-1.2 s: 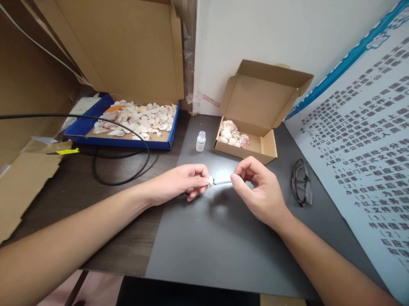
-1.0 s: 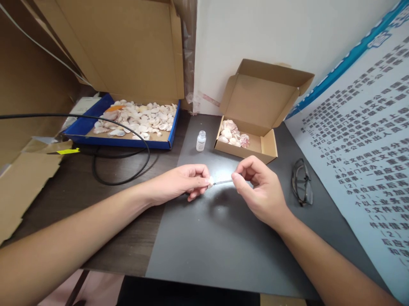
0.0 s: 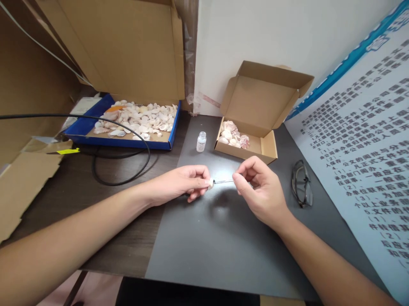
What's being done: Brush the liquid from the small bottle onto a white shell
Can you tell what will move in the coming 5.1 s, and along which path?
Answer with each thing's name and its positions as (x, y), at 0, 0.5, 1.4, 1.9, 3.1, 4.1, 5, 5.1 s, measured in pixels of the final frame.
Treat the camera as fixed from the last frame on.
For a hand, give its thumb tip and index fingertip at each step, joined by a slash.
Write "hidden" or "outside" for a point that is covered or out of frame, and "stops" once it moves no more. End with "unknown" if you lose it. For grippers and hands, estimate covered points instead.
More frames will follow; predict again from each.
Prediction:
right hand: (233, 175)/(240, 179) (232, 178)/(241, 181) (237, 173)/(243, 177) (236, 173)/(244, 172) (236, 171)/(240, 173) (238, 169)/(241, 167) (238, 169)/(240, 168) (233, 173)/(238, 170)

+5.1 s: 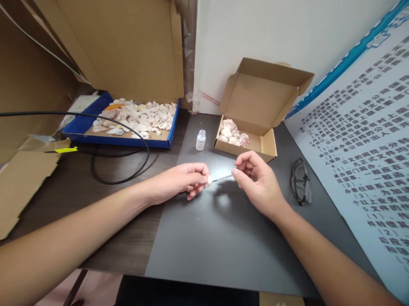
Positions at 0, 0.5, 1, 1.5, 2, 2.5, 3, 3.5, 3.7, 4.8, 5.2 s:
right hand: (233, 171)/(238, 168) (238, 168)/(240, 170) (233, 172)/(240, 173) (236, 170)/(244, 172) (231, 176)/(240, 177) (237, 173)/(244, 175) (232, 175)/(240, 178) (237, 174)/(244, 176) (234, 174)/(242, 176) (238, 171)/(243, 167) (234, 174)/(239, 170)

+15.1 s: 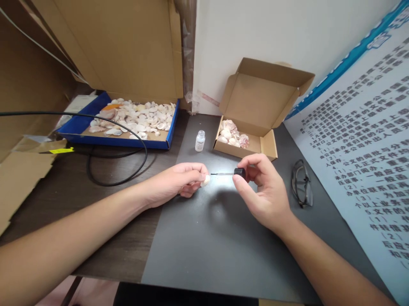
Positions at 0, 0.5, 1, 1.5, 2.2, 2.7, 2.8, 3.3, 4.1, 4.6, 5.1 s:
left hand: (211, 179)/(201, 185) (207, 179)/(200, 183) (207, 183)/(199, 185) (209, 182)/(201, 186) (215, 173)/(209, 175) stops
right hand: (235, 178)/(241, 172) (236, 177)/(239, 172) (235, 182)/(238, 177) (234, 183)/(236, 178) (236, 174)/(238, 173) (236, 174)/(240, 170) stops

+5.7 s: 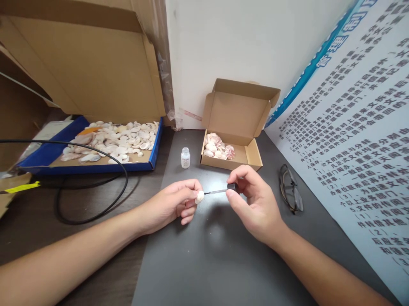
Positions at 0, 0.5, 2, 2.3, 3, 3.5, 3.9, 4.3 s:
applicator brush with black cap: (222, 190) (220, 191) (221, 197) (220, 196) (220, 195) (221, 194) (220, 196) (217, 200)
right hand: (227, 192)/(230, 188) (225, 196)/(228, 190) (226, 198)/(230, 192) (225, 199)/(229, 193) (224, 197)/(229, 193) (223, 197)/(227, 190) (218, 200)/(226, 193) (217, 206)/(225, 197)

